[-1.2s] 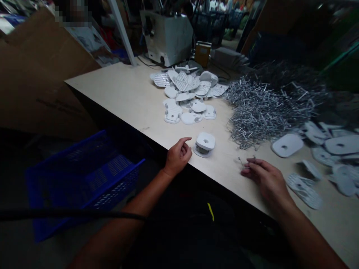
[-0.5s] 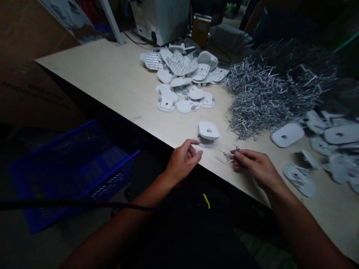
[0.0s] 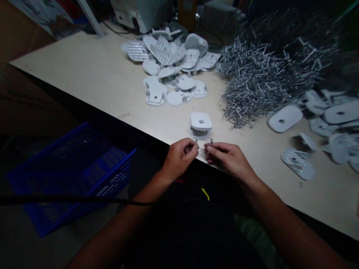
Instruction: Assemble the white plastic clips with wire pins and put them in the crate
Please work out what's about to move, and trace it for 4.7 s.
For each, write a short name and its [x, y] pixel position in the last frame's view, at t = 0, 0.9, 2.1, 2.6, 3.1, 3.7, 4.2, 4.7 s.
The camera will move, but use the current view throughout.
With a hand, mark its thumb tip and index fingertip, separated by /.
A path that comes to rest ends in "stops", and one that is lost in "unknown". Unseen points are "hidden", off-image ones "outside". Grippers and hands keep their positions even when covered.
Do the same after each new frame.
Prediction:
white plastic clip: [200, 123] [200, 123] [201, 124] [205, 134] [203, 134] [207, 138] [182, 130] [182, 136]
left hand: [198, 147]/[198, 150] [195, 143]/[195, 147] [194, 139]/[191, 129] [197, 145]/[203, 132] [197, 142]/[202, 132] [197, 149]/[193, 127] [182, 135]/[183, 127] unknown
right hand: [206, 148]/[204, 146] [205, 141]/[206, 141] [206, 138]/[212, 137] [214, 145]/[218, 138] [214, 141]/[211, 131] [218, 139]/[215, 132] [201, 134]/[193, 131] [194, 147]/[191, 140]

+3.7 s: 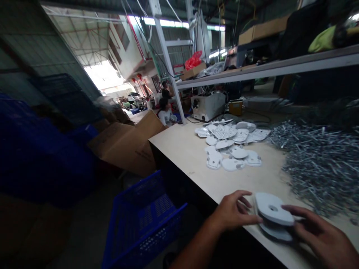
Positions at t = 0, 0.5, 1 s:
white plastic clip: [274, 214] [244, 197] [244, 203]
left hand: [263, 225]/[253, 196] [246, 203]/[244, 194] unknown
right hand: [291, 221]/[284, 209] [266, 207]/[254, 200] [260, 220]/[253, 211]

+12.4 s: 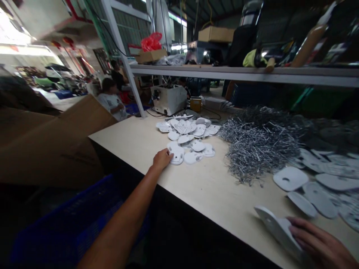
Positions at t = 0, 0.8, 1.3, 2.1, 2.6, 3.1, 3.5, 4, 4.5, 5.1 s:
ribbed white clip half: [176, 155] [215, 220] [202, 201] [193, 213] [196, 211] [196, 211] [198, 212] [200, 214] [200, 207] [195, 183]
smooth white clip half: [279, 232] [238, 190] [238, 190] [229, 197] [213, 210] [219, 210] [217, 210] [214, 216] [211, 205] [199, 175]
left hand: [172, 155]/[170, 156] [211, 205]/[211, 202] [195, 184]/[200, 177] [188, 192]/[196, 187] [193, 193]/[198, 187] [193, 195]/[200, 187] [198, 198]/[200, 187] [195, 193]/[206, 189] [198, 191]/[202, 183] [195, 176]/[190, 164]
right hand: [284, 221]/[280, 216] [223, 204]/[217, 204] [213, 197]/[204, 200] [227, 210]/[230, 182] [213, 229]/[211, 194] [215, 229]/[216, 193] [211, 234]/[216, 193] [209, 241]/[216, 198] [206, 229]/[211, 188] [257, 188]/[257, 174]

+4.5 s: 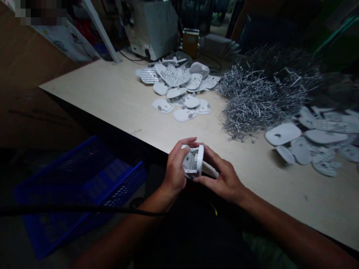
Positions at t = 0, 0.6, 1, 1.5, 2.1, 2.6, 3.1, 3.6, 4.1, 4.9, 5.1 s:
ribbed white clip half: [189, 162] [184, 141] [193, 145] [204, 146] [204, 146] [204, 146] [204, 146] [204, 144] [207, 155] [210, 155] [210, 154]
smooth white clip half: [200, 161] [189, 133] [195, 136] [204, 136] [204, 136] [204, 136] [204, 136] [205, 134] [208, 145] [211, 144] [211, 143]
bent wire spring pin: hidden hidden [250, 140] [231, 157] [207, 158] [207, 156] [205, 155] [204, 151] [206, 161] hidden hidden
left hand: [187, 148]/[192, 140] [184, 134]/[179, 122] [191, 145]/[187, 125] [216, 166]/[215, 161] [209, 164]/[207, 167] [205, 158]/[204, 161] [204, 156]/[199, 154] [203, 152]/[200, 147] [203, 161]/[202, 140] [202, 153]/[207, 146] [202, 152]/[207, 145]
right hand: [194, 180]/[202, 144] [247, 143]/[251, 131] [255, 139]/[250, 137] [234, 156]/[233, 155] [210, 163]/[208, 161] [212, 155]/[210, 152] [211, 153]/[212, 153] [209, 149]/[217, 148] [213, 160]/[218, 159] [219, 153]/[217, 143] [218, 150]/[216, 143]

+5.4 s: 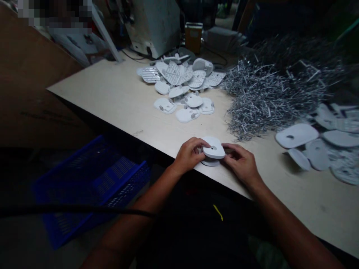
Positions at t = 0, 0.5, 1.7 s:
ribbed white clip half: [211, 160] [122, 157] hidden
smooth white clip half: [213, 147] [115, 151] hidden
left hand: [202, 155]/[209, 147] [118, 159]/[111, 155] [132, 187]/[134, 188]
right hand: [223, 155]/[223, 145] [220, 153]/[223, 147] [179, 138]/[181, 137]

